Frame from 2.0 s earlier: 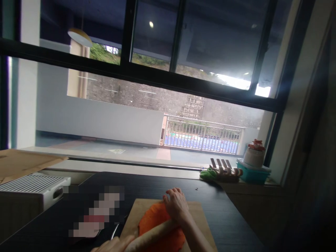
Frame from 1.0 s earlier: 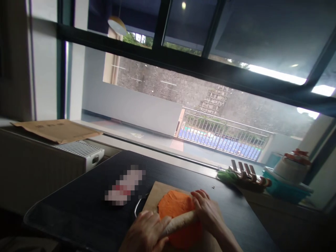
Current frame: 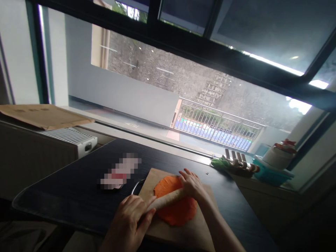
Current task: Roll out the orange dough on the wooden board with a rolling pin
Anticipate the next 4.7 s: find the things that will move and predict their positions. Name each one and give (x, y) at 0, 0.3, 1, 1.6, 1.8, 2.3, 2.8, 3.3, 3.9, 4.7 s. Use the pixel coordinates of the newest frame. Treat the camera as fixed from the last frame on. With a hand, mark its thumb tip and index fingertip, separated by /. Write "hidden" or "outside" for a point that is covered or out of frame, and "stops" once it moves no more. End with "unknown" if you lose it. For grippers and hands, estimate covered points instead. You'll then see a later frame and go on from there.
wooden rolling pin: (167, 200) (168, 202) (164, 194) (174, 188) (174, 188) (169, 200) (170, 198) (170, 205) (170, 218) (173, 190)
left hand: (154, 211)/(158, 197) (154, 216)/(159, 201) (153, 202)/(156, 195) (167, 168)/(169, 167) (173, 166)/(169, 164) (160, 183)/(161, 176) (173, 170)/(167, 162) (170, 186)/(165, 174) (166, 201)/(166, 186) (173, 162)/(172, 161)
right hand: (181, 177)/(180, 172) (183, 180)/(180, 175) (175, 171)/(177, 166) (185, 182)/(184, 180) (184, 185)/(184, 182) (181, 198)/(179, 195) (180, 191)/(180, 188) (183, 199)/(182, 192) (179, 220)/(183, 203) (184, 173)/(182, 177)

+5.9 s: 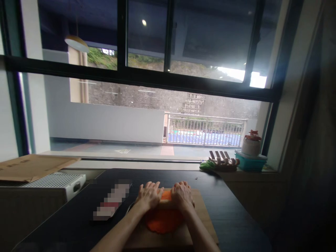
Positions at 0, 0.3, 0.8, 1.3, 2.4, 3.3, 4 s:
wooden rolling pin: (166, 204) (166, 207) (167, 200) (166, 205) (166, 203) (167, 194) (166, 204)
left hand: (162, 188)/(160, 183) (161, 195)/(160, 189) (163, 181)/(160, 178) (162, 194)/(161, 188) (162, 190)/(159, 184) (163, 180)/(159, 176) (161, 192)/(159, 186)
right hand: (175, 187)/(175, 190) (175, 192)/(174, 196) (176, 180)/(174, 181) (176, 190)/(175, 194) (176, 188)/(175, 191) (176, 181)/(176, 182) (176, 189)/(175, 192)

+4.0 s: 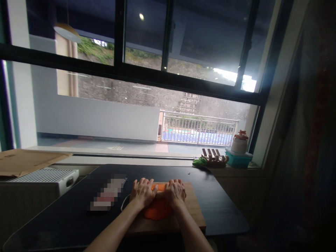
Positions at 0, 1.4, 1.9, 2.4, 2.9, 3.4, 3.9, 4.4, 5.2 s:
wooden rolling pin: (160, 195) (160, 192) (161, 186) (160, 194) (160, 186) (159, 188) (162, 195) (163, 192) (163, 200)
left hand: (156, 185)/(154, 180) (156, 181)/(153, 177) (155, 176)/(152, 172) (156, 187)/(154, 182) (155, 177)/(152, 174) (154, 178)/(152, 177) (154, 183)/(156, 181) (160, 170)/(158, 171) (171, 175)/(169, 172)
right hand: (170, 182)/(169, 185) (169, 179)/(168, 183) (168, 174)/(168, 175) (168, 186)/(168, 189) (166, 176)/(166, 176) (166, 179)/(166, 181) (170, 197)/(168, 190) (170, 202)/(167, 190) (167, 214)/(164, 199)

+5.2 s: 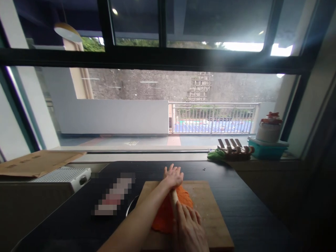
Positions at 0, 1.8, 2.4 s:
wooden rolling pin: (175, 203) (166, 202) (173, 204)
left hand: (182, 174)/(180, 169) (167, 174)/(168, 169) (179, 176)/(179, 169)
right hand: (179, 222)/(176, 204) (165, 233)/(155, 223) (172, 235)/(162, 229)

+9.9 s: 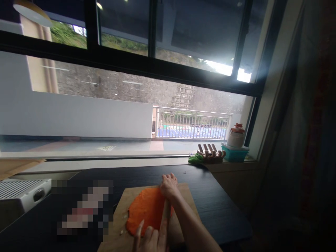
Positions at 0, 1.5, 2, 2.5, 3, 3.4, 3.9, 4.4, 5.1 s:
wooden rolling pin: (165, 217) (164, 215) (167, 216) (162, 217) (174, 223) (163, 216) (165, 214) (158, 201) (163, 206)
right hand: (163, 183)/(162, 178) (160, 185)/(158, 179) (166, 185)/(162, 179) (159, 184)/(158, 178) (175, 188)/(171, 182) (159, 185)/(157, 179) (163, 190)/(158, 181) (160, 174)/(158, 169) (165, 194)/(161, 185)

